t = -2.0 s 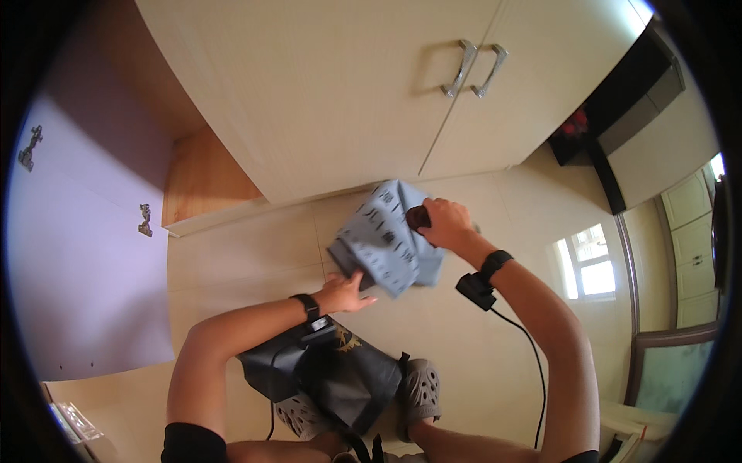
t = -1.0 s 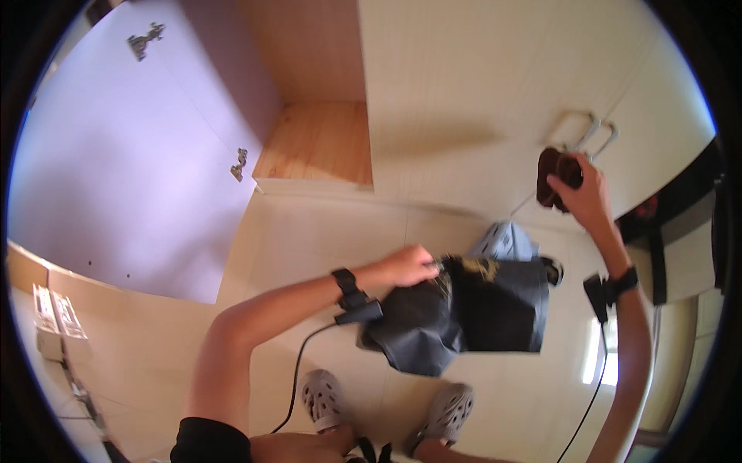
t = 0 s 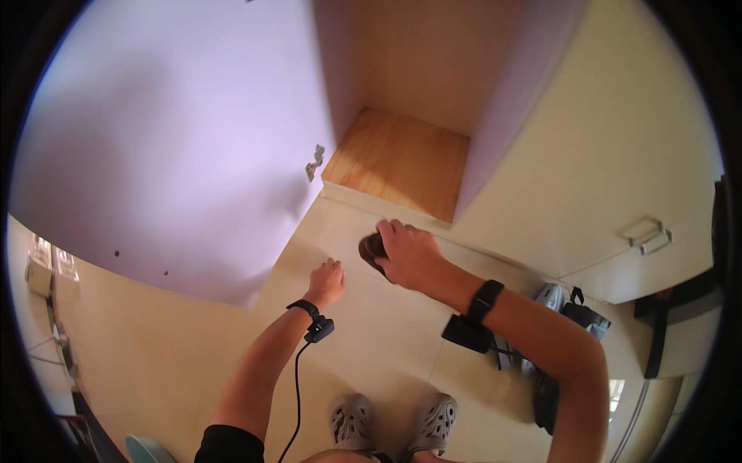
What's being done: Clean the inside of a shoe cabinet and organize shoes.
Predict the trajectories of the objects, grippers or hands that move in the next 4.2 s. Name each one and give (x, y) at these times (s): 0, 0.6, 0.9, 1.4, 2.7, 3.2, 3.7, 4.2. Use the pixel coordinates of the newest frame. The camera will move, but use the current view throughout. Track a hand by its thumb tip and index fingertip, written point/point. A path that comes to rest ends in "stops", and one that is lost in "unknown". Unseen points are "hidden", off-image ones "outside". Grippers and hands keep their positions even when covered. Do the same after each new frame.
dark brown cleaning cloth: (374, 250) (350, 146) (336, 173) (330, 172) (332, 159) (353, 178) (425, 184) (414, 195)
left hand: (341, 267)/(337, 266) (343, 271)/(340, 271) (343, 272)/(341, 270) (340, 271)/(338, 271) (338, 274)/(336, 274) (340, 272)/(337, 273) (334, 284)/(335, 283) (339, 187)/(340, 187)
right hand: (377, 254)/(380, 230) (352, 154)/(355, 138) (340, 181)/(335, 165) (334, 177)/(331, 164) (328, 169)/(329, 156) (355, 186)/(352, 174) (399, 203)/(393, 189) (390, 198)/(385, 184)

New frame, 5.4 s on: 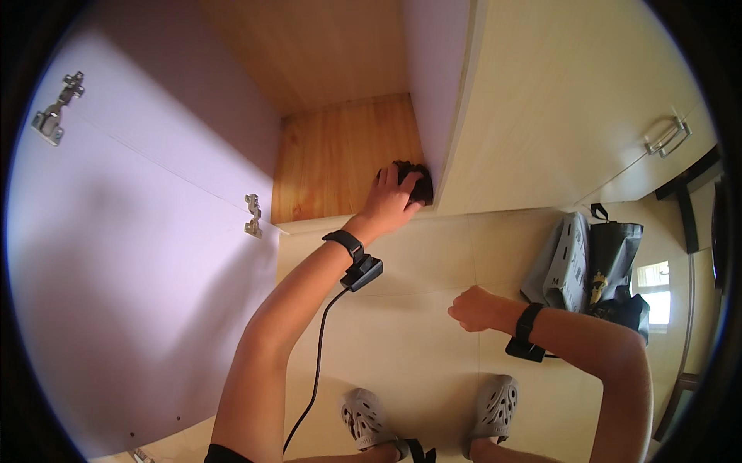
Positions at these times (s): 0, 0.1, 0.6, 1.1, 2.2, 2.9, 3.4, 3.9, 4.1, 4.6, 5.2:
dark brown cleaning cloth: (412, 182) (410, 180) (410, 158) (398, 117) (322, 111) (280, 121) (312, 138) (325, 166) (327, 169) (333, 162) (345, 150)
left hand: (421, 200)/(419, 170) (420, 197)/(418, 169) (421, 176)/(415, 148) (411, 127)/(403, 114) (345, 99)/(336, 95) (297, 111)/(287, 115) (291, 122)/(301, 122) (293, 149)/(315, 139) (293, 154)/(322, 142) (311, 147)/(325, 146) (344, 163)/(339, 150)
right hand: (465, 316)/(466, 312) (456, 315)/(457, 311) (410, 281)/(418, 282) (397, 269)/(410, 278) (395, 263)/(408, 278) (395, 265)/(406, 277) (394, 263)/(405, 272) (391, 217)/(392, 231) (362, 177)/(354, 185) (359, 150)/(338, 158) (359, 152)/(357, 148)

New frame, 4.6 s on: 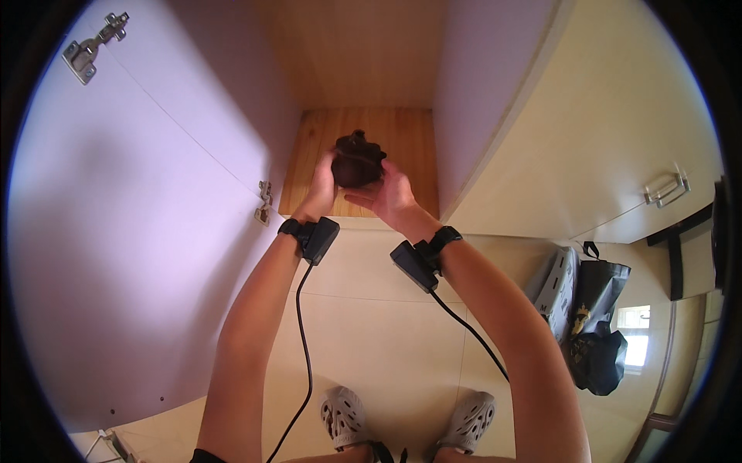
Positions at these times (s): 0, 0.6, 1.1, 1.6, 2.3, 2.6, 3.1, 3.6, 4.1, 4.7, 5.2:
dark brown cleaning cloth: (358, 161) (372, 152) (356, 155) (381, 157) (366, 116) (370, 115) (365, 110) (384, 155) (362, 178) (381, 148) (385, 188)
left hand: (339, 142)/(352, 144) (370, 165)/(366, 151) (322, 154)/(321, 148) (357, 144)/(363, 122) (333, 107)/(337, 102) (319, 86)/(323, 82) (313, 69)/(311, 62) (355, 155)/(359, 137) (362, 175)/(364, 155) (378, 142)/(370, 123) (382, 161)/(399, 164)
right hand: (388, 155)/(364, 158) (385, 156)/(382, 152) (393, 145)/(397, 146) (408, 132)/(406, 130) (395, 91)/(394, 81) (409, 85)/(409, 79) (405, 71)/(416, 84) (415, 111)/(417, 112) (375, 174)/(388, 164) (391, 139)/(387, 121) (394, 155)/(403, 147)

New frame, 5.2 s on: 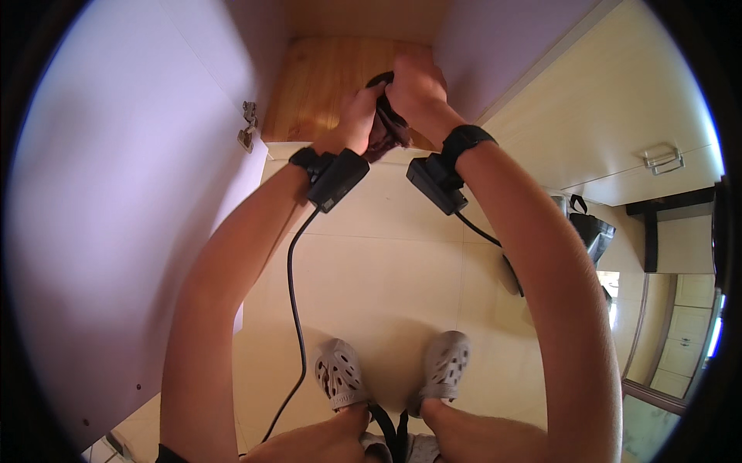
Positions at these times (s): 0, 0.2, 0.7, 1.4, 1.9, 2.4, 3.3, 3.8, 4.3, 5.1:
dark brown cleaning cloth: (387, 116) (398, 127) (406, 110) (434, 68) (434, 49) (337, 38) (310, 33) (377, 70) (370, 73) (406, 75)
left hand: (388, 85)/(404, 91) (380, 96)/(398, 104) (347, 99)/(341, 105) (344, 107)/(341, 108) (343, 111)/(342, 111) (346, 117)/(342, 110) (344, 113)/(344, 110) (338, 112)/(339, 112) (340, 108)/(339, 109) (343, 107)/(341, 107)
right hand: (401, 81)/(409, 75) (403, 103)/(417, 101) (406, 114)/(422, 98) (424, 58)/(430, 55) (413, 42)/(422, 47) (326, 43)/(330, 38) (319, 21)/(317, 18) (388, 53)/(380, 54) (387, 64)/(384, 58) (399, 67)/(410, 56)

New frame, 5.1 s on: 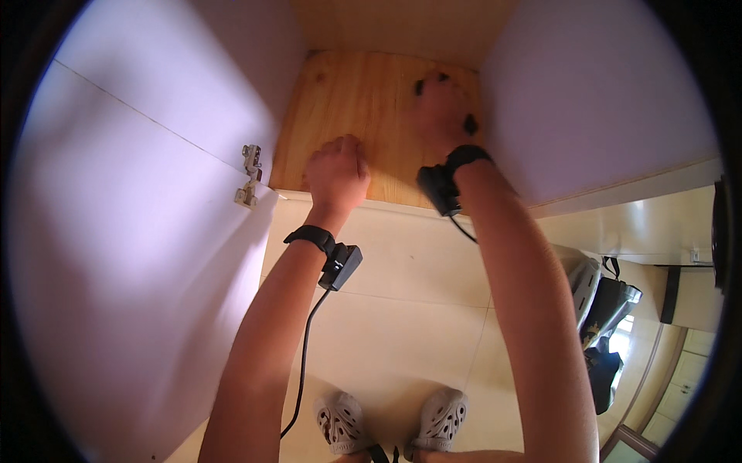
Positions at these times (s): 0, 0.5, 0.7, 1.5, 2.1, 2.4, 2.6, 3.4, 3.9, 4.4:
dark brown cleaning cloth: (444, 102) (452, 69) (448, 70) (331, 46) (353, 55) (376, 93) (397, 128) (428, 259) (425, 273) (419, 281)
left hand: (366, 144)/(364, 143) (363, 151)/(364, 148) (369, 149)/(369, 147) (373, 155)/(371, 152) (369, 155)/(367, 150) (372, 148)/(365, 146) (385, 169)/(385, 161) (363, 240)/(381, 234) (398, 257)/(413, 224) (430, 288)/(431, 226)
right hand: (436, 91)/(450, 78) (427, 53)/(436, 48) (408, 50)/(415, 43) (305, 47)/(308, 37) (346, 51)/(359, 45) (370, 70)/(391, 66) (401, 94)/(419, 80) (464, 257)/(456, 200) (430, 266)/(445, 219) (431, 247)/(407, 242)

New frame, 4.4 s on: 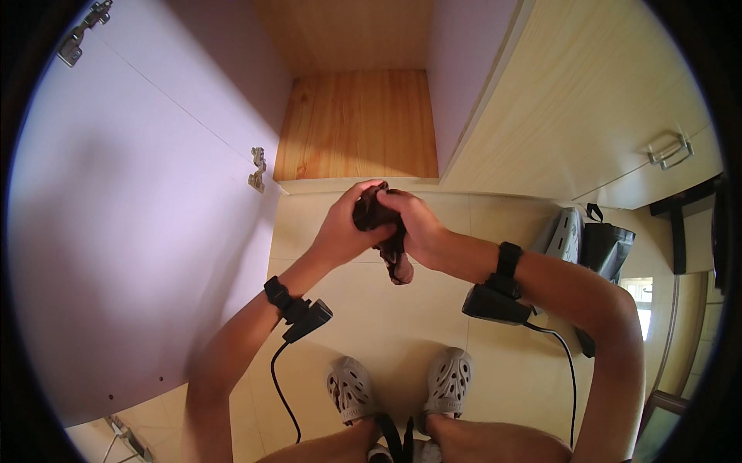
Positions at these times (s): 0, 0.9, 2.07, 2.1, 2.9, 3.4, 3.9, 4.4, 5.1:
dark brown cleaning cloth: (380, 221) (355, 208) (424, 224) (421, 223) (459, 241) (455, 207) (398, 214) (412, 216) (349, 238)
left hand: (389, 225)/(382, 179) (335, 190)/(346, 144) (337, 298)/(326, 285) (333, 300)/(321, 287) (306, 307)/(295, 299) (310, 308)/(304, 305) (311, 310)/(305, 307) (309, 309)/(304, 306) (320, 326)/(308, 311)
right hand: (380, 190)/(369, 196) (394, 195)/(372, 235) (422, 226)/(428, 205) (421, 225)/(426, 205) (460, 246)/(462, 221) (452, 212)/(463, 195) (400, 225)/(393, 204) (416, 227)/(414, 203) (362, 244)/(347, 228)

